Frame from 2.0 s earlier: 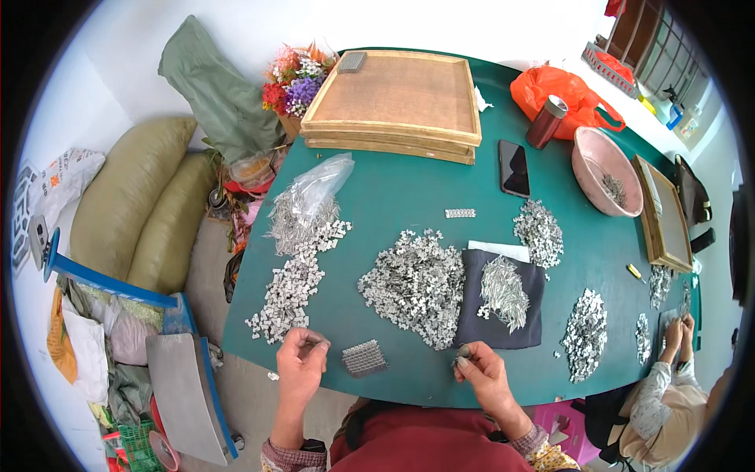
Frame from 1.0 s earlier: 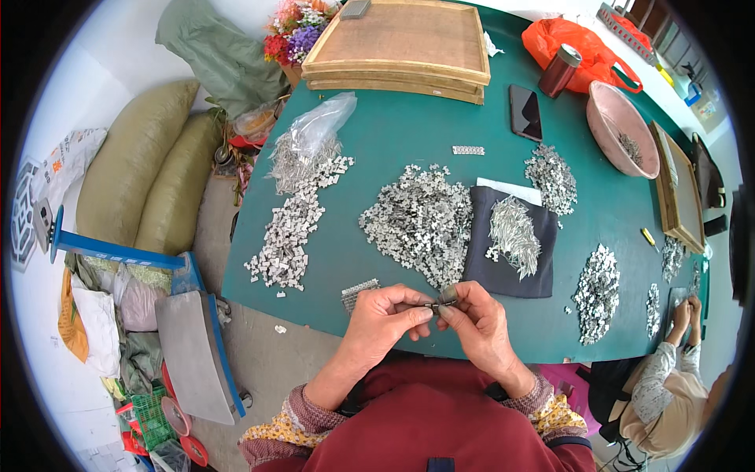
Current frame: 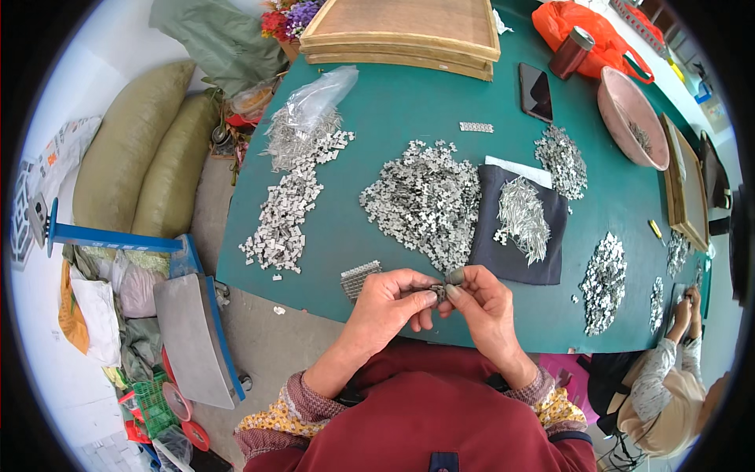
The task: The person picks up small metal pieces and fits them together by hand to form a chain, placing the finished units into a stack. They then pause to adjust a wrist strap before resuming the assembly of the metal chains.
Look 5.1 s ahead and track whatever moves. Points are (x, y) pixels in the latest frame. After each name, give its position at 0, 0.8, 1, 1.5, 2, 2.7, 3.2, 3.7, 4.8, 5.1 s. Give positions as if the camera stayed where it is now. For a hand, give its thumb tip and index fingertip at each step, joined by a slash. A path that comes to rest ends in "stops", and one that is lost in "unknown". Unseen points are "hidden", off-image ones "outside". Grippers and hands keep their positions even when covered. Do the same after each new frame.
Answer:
silver metal link chain: (429, 289) (424, 286) (421, 285) (431, 293) (428, 331) (429, 313) (397, 303) (399, 294) (409, 275) (412, 278)
short silver link segment: (444, 291) (452, 302) (459, 301) (461, 299) (465, 298) (465, 298) hidden hidden hidden hidden
left hand: (433, 295)/(440, 288) (430, 292)/(437, 282) (426, 293)/(435, 281) (436, 299)/(441, 294) (432, 335)/(432, 336) (429, 315)/(434, 310) (401, 309)/(407, 303) (402, 300)/(409, 294) (413, 278)/(420, 274) (416, 279)/(420, 278)
right hand: (452, 288)/(448, 281) (458, 299)/(455, 293) (464, 299)/(462, 293) (452, 299)/(453, 291) (446, 343)/(448, 335) (443, 328)/(444, 321) (444, 269)/(446, 266) (452, 269)/(446, 259) (438, 266)/(437, 274) (432, 279)/(432, 283)

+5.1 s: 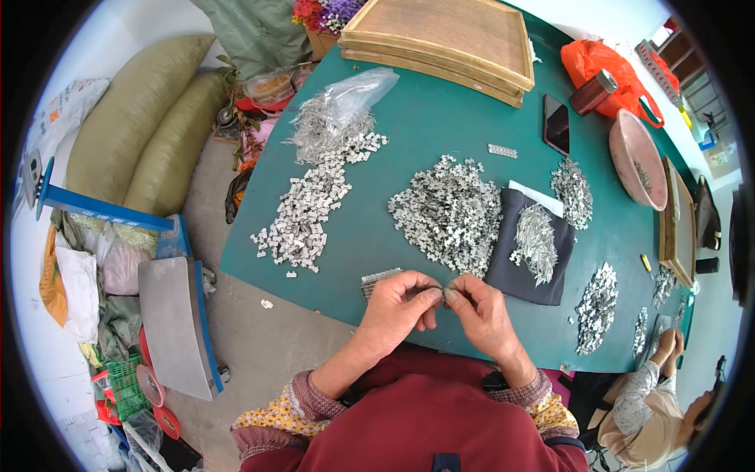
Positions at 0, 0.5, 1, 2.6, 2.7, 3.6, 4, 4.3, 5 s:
silver metal link chain: (431, 289) (432, 290) (429, 295) (418, 283) (417, 283) (407, 278) (402, 275) (395, 279) (398, 286)
left hand: (436, 291)/(439, 290) (434, 291)/(437, 293) (436, 299)/(439, 298) (421, 287)/(426, 285) (420, 287)/(425, 284) unknown
right hand: (450, 291)/(448, 295) (448, 292)/(449, 285) (449, 295)/(452, 287) (461, 275)/(462, 270) (457, 275)/(459, 270) (459, 283)/(456, 272) (444, 285)/(456, 290) (434, 285)/(443, 281) (433, 281)/(439, 276)

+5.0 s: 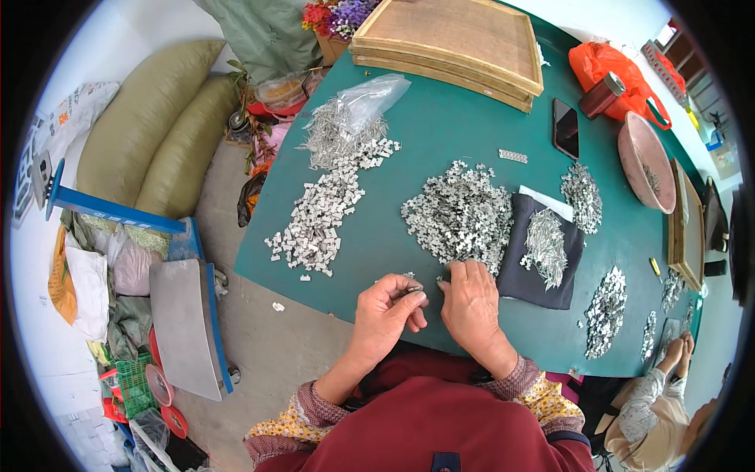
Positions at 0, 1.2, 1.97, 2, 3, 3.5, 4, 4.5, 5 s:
silver metal link chain: (412, 289) (434, 287) (416, 276) (417, 276) (414, 277) (420, 286) (454, 308) (461, 309) (458, 303)
small silver link: hidden hidden hidden hidden (449, 328) (458, 321) (467, 309) hidden hidden
left hand: (421, 294)/(420, 289) (436, 290)/(439, 286) (419, 279)/(424, 277) (419, 280)/(424, 277) (417, 282)/(423, 278) (424, 291)/(429, 287) (458, 311)/(459, 309) (464, 313)/(466, 312) (459, 305)/(461, 306)
right hand: (445, 285)/(452, 279) (448, 290)/(450, 287) (475, 276)/(478, 271) (472, 277)/(475, 271) (470, 303)/(467, 296) (461, 324)/(465, 321) (472, 313)/(474, 308) (477, 316)/(482, 310) (477, 311)/(480, 305)

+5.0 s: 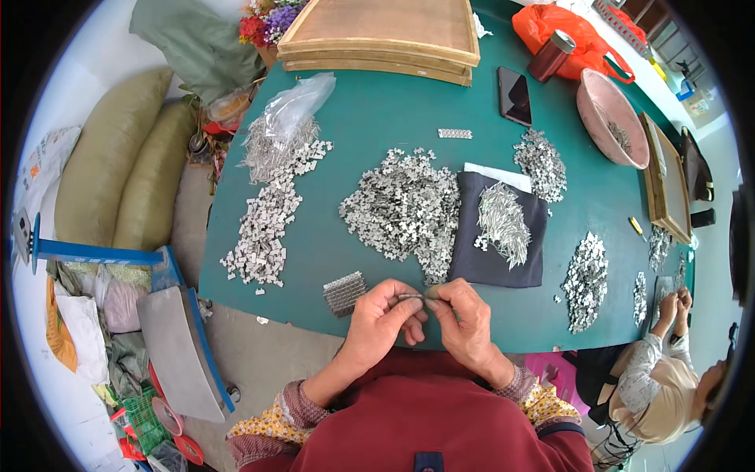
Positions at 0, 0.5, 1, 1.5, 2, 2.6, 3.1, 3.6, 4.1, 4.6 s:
silver metal link chain: (412, 296) (388, 286) (405, 294) (410, 291) (429, 278) (451, 263) (468, 263) (467, 265) (471, 268) (471, 271)
left hand: (413, 298)/(416, 299) (391, 291)/(397, 288) (413, 301)/(416, 293) (416, 294)/(418, 296) unknown
right hand: (433, 301)/(434, 295) (485, 297)/(488, 293) (481, 302)/(483, 298) (496, 253)/(495, 244) (493, 246)/(493, 235) (505, 240)/(505, 233) (501, 255)/(497, 244) (493, 269)/(489, 254) (488, 264)/(489, 262) (487, 266)/(486, 266)

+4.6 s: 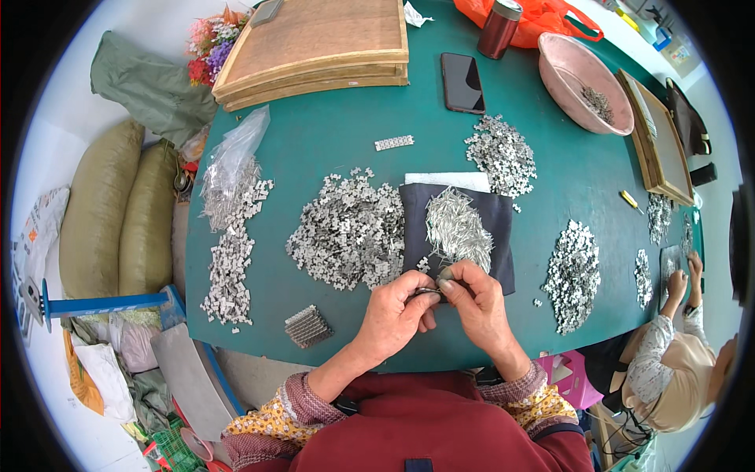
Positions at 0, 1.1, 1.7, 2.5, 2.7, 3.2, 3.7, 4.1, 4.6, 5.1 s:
silver metal link chain: (427, 290) (422, 297) (414, 296) (423, 292) (424, 295) (426, 299) (427, 304) (436, 314) (418, 302) (414, 304)
right hand: (444, 283)/(443, 283) (433, 312)/(433, 290) (460, 258)/(461, 251) (458, 288)/(455, 278) (453, 293)/(452, 284) (449, 294)/(448, 285) (448, 298)/(446, 290) (454, 315)/(449, 305) (451, 278)/(449, 269) (454, 275)/(449, 266)

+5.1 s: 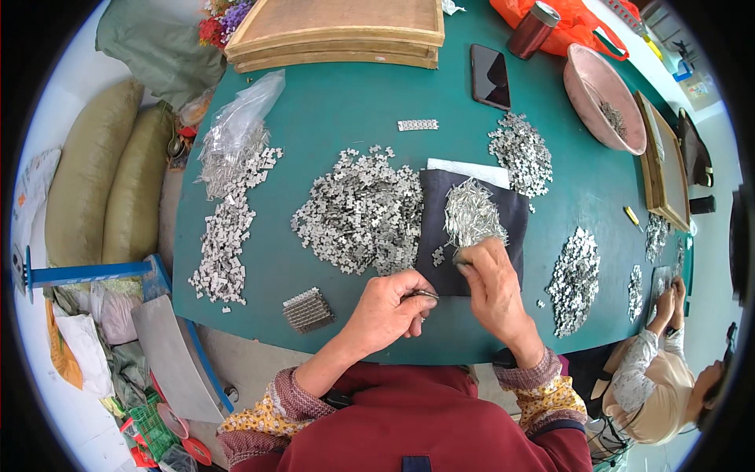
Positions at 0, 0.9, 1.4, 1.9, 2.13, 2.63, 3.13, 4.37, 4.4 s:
silver metal link chain: (423, 294) (437, 310) (438, 314) (435, 309) (437, 310) (438, 311) (437, 310) (435, 325) (435, 326)
left hand: (432, 299)/(432, 301) (444, 318)/(442, 321) (443, 320)/(452, 315) (441, 316)/(441, 319) (444, 316)/(442, 321) (444, 317)/(441, 325) (444, 316)/(441, 322) (443, 332)/(444, 335) (442, 332)/(443, 335)
right hand: (467, 268)/(464, 259) (461, 307)/(455, 296) (462, 314)/(449, 297) (466, 306)/(459, 294) (454, 308)/(454, 302) (454, 308)/(454, 303) (453, 307)/(454, 301) (452, 326)/(453, 315) (451, 326)/(452, 315)

